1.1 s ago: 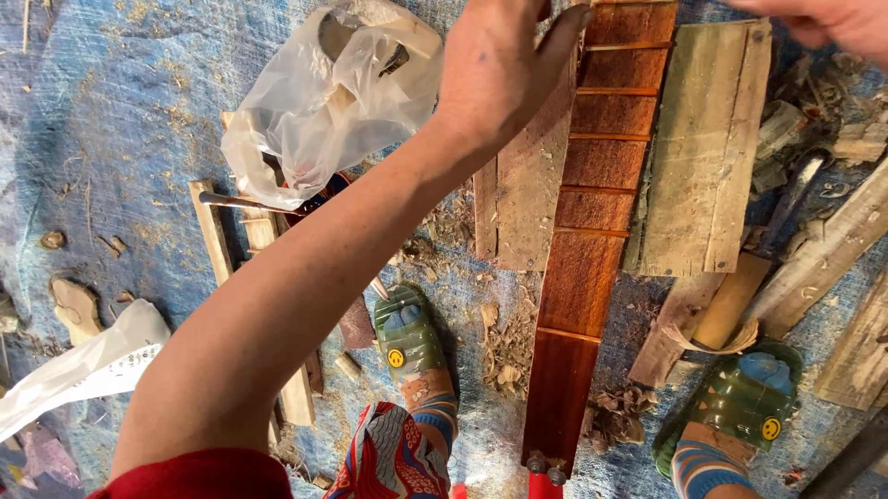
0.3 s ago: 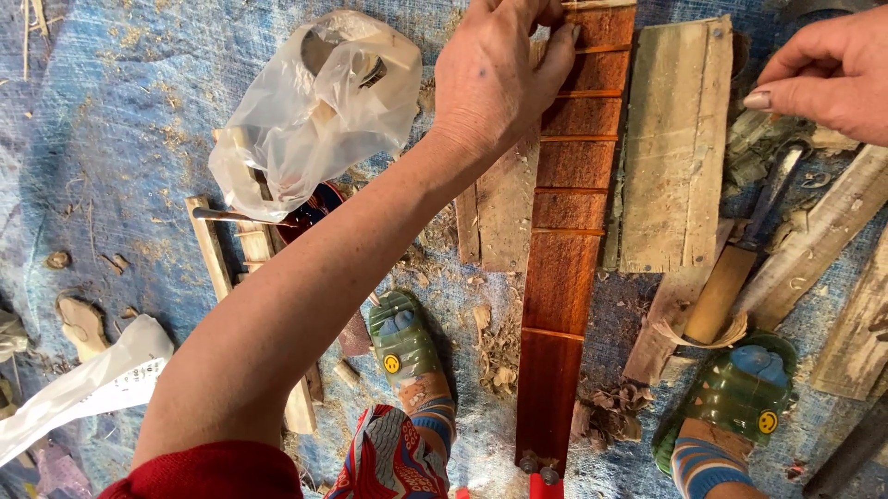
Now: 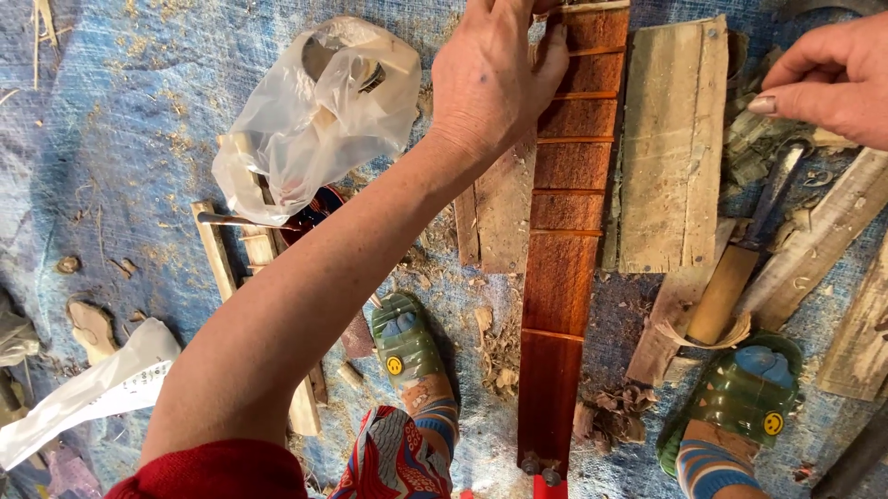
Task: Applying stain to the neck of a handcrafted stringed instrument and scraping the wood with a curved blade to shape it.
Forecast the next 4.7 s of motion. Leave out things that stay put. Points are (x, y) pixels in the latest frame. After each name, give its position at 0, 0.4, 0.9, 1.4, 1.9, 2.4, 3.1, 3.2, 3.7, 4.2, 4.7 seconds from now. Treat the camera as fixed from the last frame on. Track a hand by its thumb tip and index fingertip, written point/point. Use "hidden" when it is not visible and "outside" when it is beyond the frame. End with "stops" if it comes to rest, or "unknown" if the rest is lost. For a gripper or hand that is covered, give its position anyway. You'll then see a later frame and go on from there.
left hand: (558, 29)/(544, 3) (543, 16)/(537, 17) (540, 16)/(528, 6) (540, 5)/(530, 33) (533, 12)/(522, 23) (525, 33)/(523, 19) (517, 38)/(524, 32) (517, 38)/(522, 35) (527, 38)/(534, 35) (519, 31)/(525, 23) (530, 28)/(539, 40)
right hand: (757, 106)/(765, 92) (761, 115)/(767, 84) (757, 105)/(764, 93) (751, 111)/(761, 89) (745, 110)/(755, 89) (746, 115)/(754, 99) (753, 120)/(756, 97) (751, 120)/(757, 99) (756, 122)/(761, 98) (767, 121)/(773, 104) (768, 122)/(774, 105)

